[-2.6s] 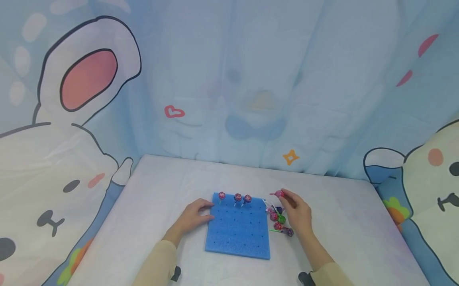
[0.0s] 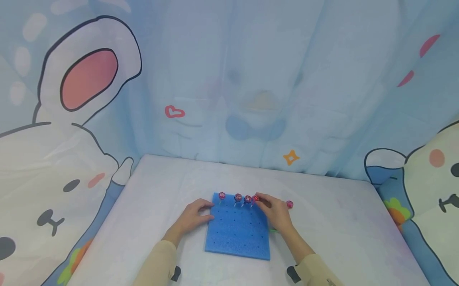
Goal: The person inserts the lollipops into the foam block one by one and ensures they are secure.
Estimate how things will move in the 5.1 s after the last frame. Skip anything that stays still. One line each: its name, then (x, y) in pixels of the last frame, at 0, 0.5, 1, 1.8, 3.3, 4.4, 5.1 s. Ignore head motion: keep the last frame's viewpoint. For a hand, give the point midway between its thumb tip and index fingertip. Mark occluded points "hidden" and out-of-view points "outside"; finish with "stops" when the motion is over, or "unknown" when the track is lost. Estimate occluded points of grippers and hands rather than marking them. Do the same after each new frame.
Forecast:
right hand: (268, 197) (267, 197) (277, 193) (304, 193) (300, 201) (301, 201) (302, 197)

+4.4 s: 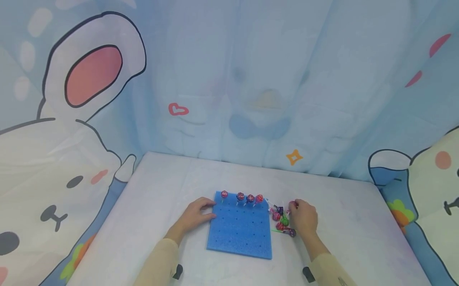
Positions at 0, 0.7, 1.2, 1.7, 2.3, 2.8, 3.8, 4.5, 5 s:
pink-red lollipop: (295, 204) (292, 199) (280, 192) (255, 197) (237, 201) (234, 201) (230, 203) stops
right hand: (304, 201) (305, 197) (291, 191) (267, 197) (250, 200) (247, 201) stops

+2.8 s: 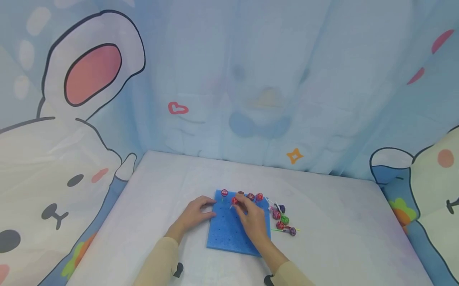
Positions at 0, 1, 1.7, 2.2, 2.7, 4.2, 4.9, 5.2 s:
right hand: (247, 200) (242, 200) (242, 200) (245, 198) (259, 199) (311, 227) (305, 229) (304, 228)

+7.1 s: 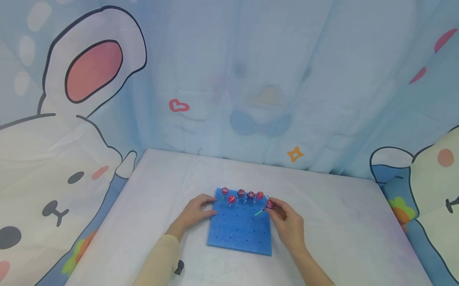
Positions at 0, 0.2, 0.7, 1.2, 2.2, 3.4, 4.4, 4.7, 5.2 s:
purple-red lollipop with green stick: (270, 204) (261, 203) (246, 204) (243, 206) stops
right hand: (279, 203) (271, 203) (256, 204) (254, 204) (251, 207) (261, 207) (289, 216) (290, 218) (291, 220)

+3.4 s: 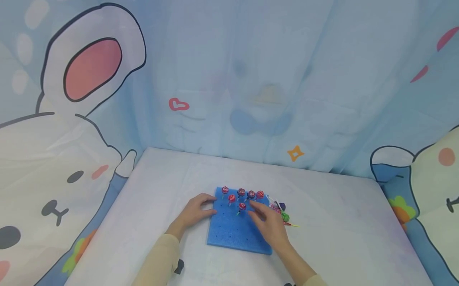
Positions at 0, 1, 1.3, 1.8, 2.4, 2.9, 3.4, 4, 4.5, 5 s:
red lollipop with yellow stick: hidden (280, 221) (280, 221) (280, 222) (279, 221) (275, 211) (264, 205) (255, 204) (258, 205) (257, 207)
right hand: (261, 206) (289, 215) (290, 218) (291, 220) (290, 219) (286, 209) (276, 201) (266, 201) (270, 202) (269, 205)

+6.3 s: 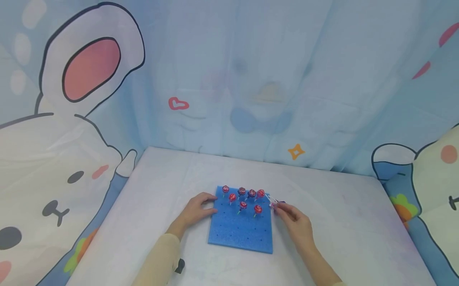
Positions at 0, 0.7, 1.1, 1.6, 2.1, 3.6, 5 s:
green lollipop: (288, 212) (288, 212) (287, 212) (287, 211) (290, 208) (248, 219) (242, 219)
right hand: (288, 204) (304, 207) (299, 210) (299, 210) (302, 205) (260, 215) (254, 217)

